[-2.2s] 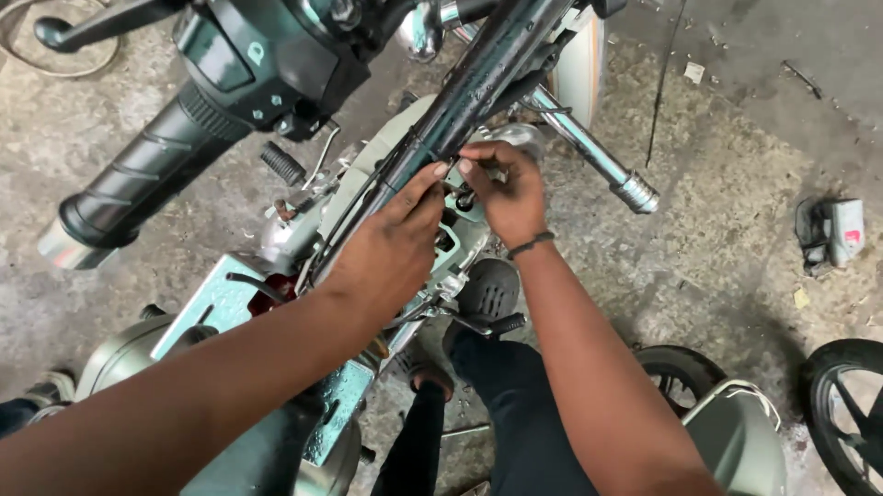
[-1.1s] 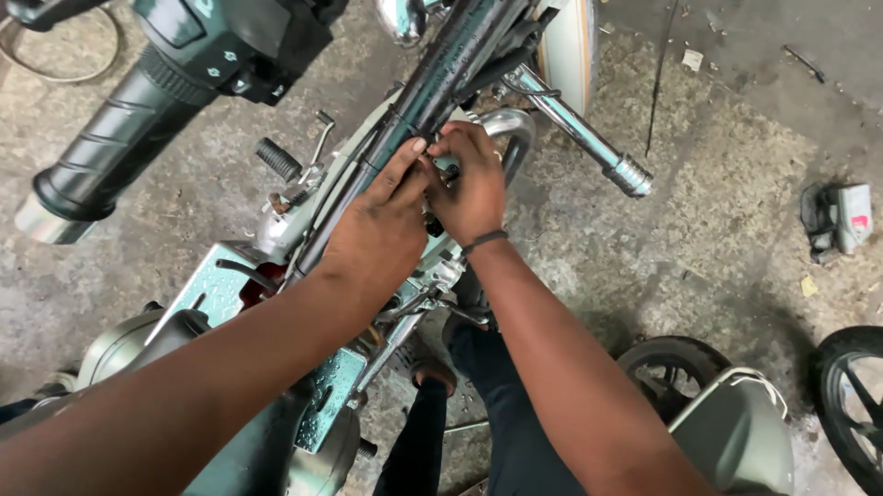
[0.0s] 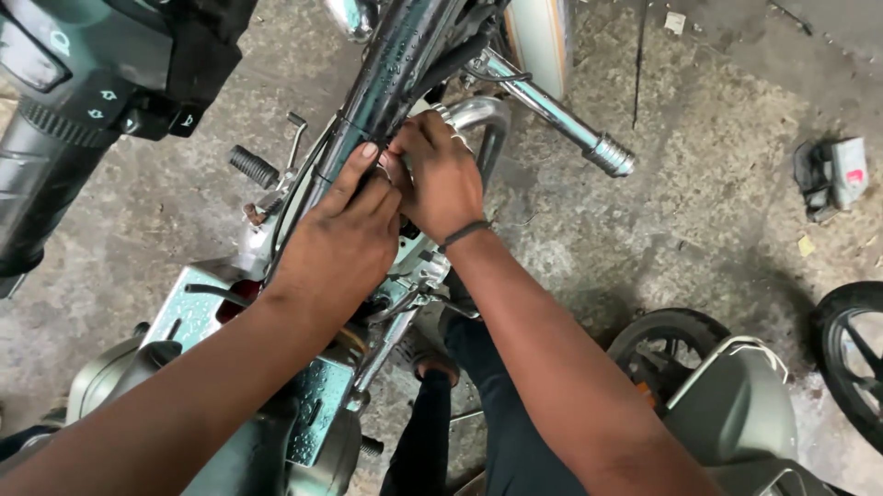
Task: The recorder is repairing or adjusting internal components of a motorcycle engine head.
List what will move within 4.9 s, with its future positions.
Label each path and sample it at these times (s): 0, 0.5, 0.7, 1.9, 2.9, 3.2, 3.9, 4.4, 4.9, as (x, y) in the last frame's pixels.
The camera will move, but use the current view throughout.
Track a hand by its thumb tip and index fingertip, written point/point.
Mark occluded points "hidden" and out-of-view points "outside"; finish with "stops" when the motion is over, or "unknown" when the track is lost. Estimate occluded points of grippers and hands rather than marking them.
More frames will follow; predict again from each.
right hand: (387, 157)/(397, 154) (403, 178)/(412, 151) (412, 179)/(407, 164) (409, 180)/(427, 164) (429, 156)/(436, 147) (430, 158)/(439, 147) (428, 158)/(439, 147) (424, 146)/(437, 142) (427, 147)/(434, 138)

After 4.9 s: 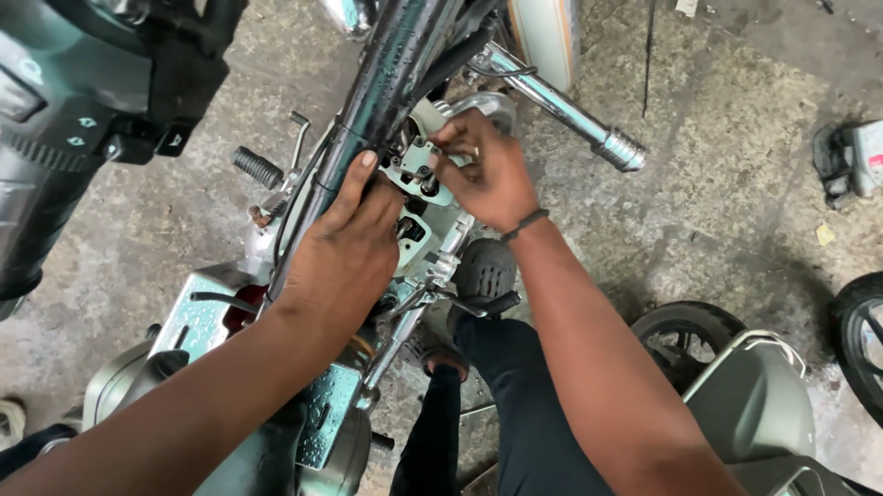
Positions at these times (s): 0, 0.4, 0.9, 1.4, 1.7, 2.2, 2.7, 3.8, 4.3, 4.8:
right hand: (432, 149)/(439, 140) (432, 152)/(444, 140) (434, 152)/(443, 144) (420, 148)/(428, 138) (416, 135)/(422, 126) (415, 134)/(429, 130) (415, 137)/(427, 128) (417, 133)/(430, 128) stops

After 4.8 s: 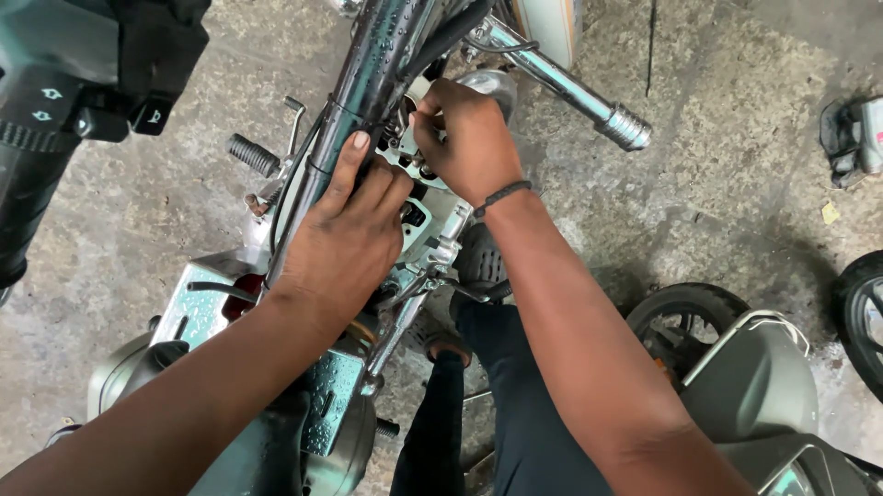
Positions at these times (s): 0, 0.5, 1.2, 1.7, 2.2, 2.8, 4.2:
left hand: (372, 230)/(364, 212) (368, 231)/(360, 218) (374, 202)/(365, 183) (370, 198)/(361, 186) (371, 197)/(363, 179) (376, 194)/(365, 176) (60, 487)/(49, 461)
right hand: (419, 121)/(424, 115) (421, 118)/(428, 113) (419, 163)/(420, 145) (417, 160)/(424, 143) (418, 159)/(426, 142) (418, 160)/(427, 143) (152, 434)/(132, 425)

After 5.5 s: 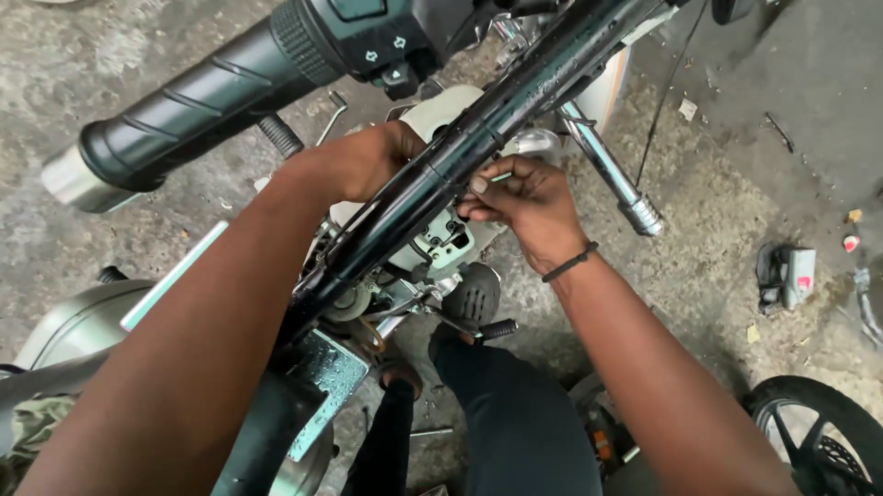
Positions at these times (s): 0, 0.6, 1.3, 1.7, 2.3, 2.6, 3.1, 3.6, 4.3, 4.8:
metal Allen key: (494, 180) hidden hidden hidden hidden (474, 210) hidden hidden hidden hidden
left hand: (416, 191)/(422, 168) (427, 201)/(438, 180) (426, 205)/(442, 191) (429, 208)/(433, 176) (425, 210)/(445, 193) (432, 201)/(443, 190) (435, 205)/(447, 188) (441, 218)/(442, 208) (446, 215)/(452, 194) (470, 223)/(458, 200)
right hand: (480, 182)/(479, 177) (493, 203)/(477, 195) (503, 207)/(488, 198) (508, 207)/(485, 200) (461, 245)/(461, 244) (505, 222)/(492, 211) (507, 213)/(489, 205) (511, 211)/(485, 207) (491, 228)/(495, 214) (501, 239)/(510, 253)

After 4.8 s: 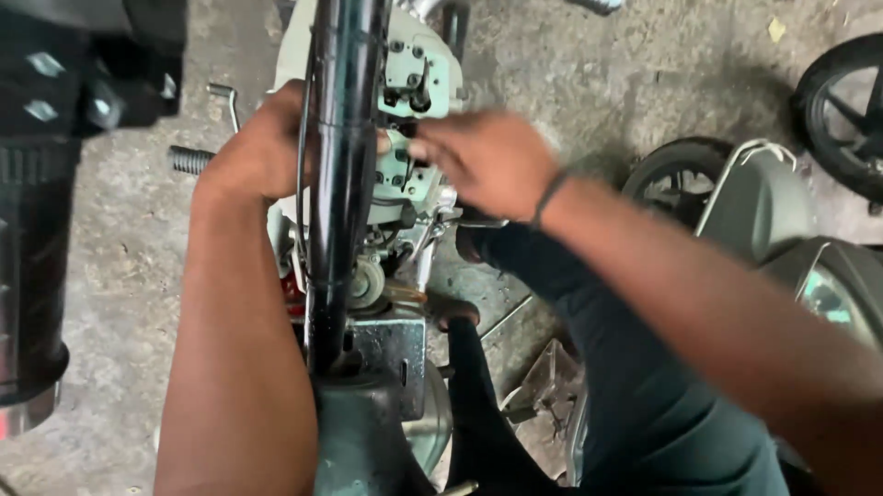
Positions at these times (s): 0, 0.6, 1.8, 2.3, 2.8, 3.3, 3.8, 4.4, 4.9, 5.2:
metal Allen key: hidden hidden hidden hidden hidden hidden (402, 113) (421, 140) (419, 129) (413, 133)
left hand: (379, 149)/(355, 130) (375, 141)/(363, 121) (369, 130)/(348, 95) (370, 143)/(337, 113) (371, 149)/(331, 121) (355, 144)/(325, 121) (367, 143)/(342, 122) (399, 152)/(385, 124) (402, 151)/(387, 122) (400, 154)/(387, 116)
right hand: (420, 142)/(440, 149) (405, 133)/(388, 125) (405, 94)/(385, 86) (394, 95)/(390, 92) (394, 99)/(382, 95) (393, 117)/(391, 93) (403, 139)/(399, 124) (443, 134)/(438, 130) (452, 119)/(433, 108) (454, 119)/(421, 118)

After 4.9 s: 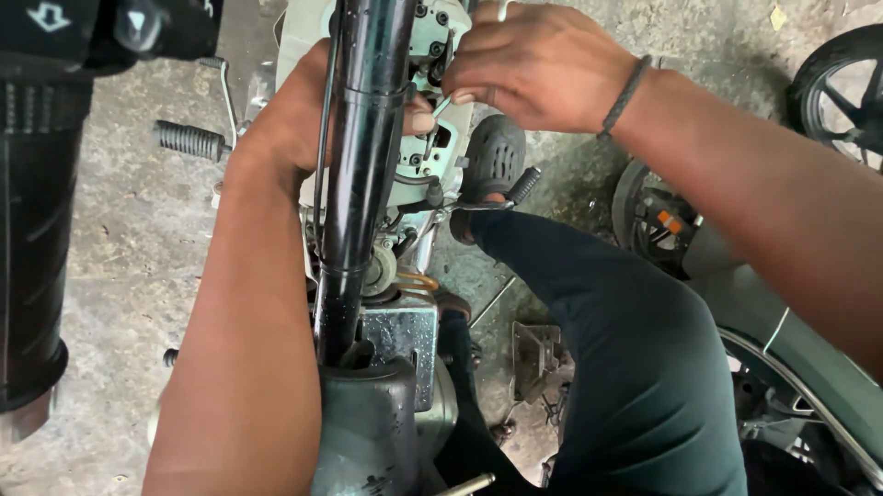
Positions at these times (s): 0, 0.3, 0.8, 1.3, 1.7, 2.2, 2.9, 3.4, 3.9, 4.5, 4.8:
metal Allen key: (441, 106) (437, 110) (420, 141) (417, 131) (389, 97) hidden hidden hidden hidden hidden hidden
left hand: (425, 129)/(408, 97) (423, 133)/(408, 90) (395, 122)/(391, 90) (378, 127)/(394, 103) (376, 116)/(383, 91) (366, 119)/(371, 87) (378, 130)/(372, 96) (363, 132)/(368, 107) (371, 130)/(364, 102) (358, 124)/(355, 101) (355, 129)/(356, 98)
right hand: (477, 97)/(459, 84) (481, 96)/(446, 94) (448, 135)/(443, 146) (439, 133)/(432, 132) (443, 90)/(407, 82) (441, 81)/(414, 96) (464, 98)/(415, 106) (415, 128)/(404, 135) (409, 103)/(408, 97) (415, 98)/(387, 107) (414, 99)/(390, 113)

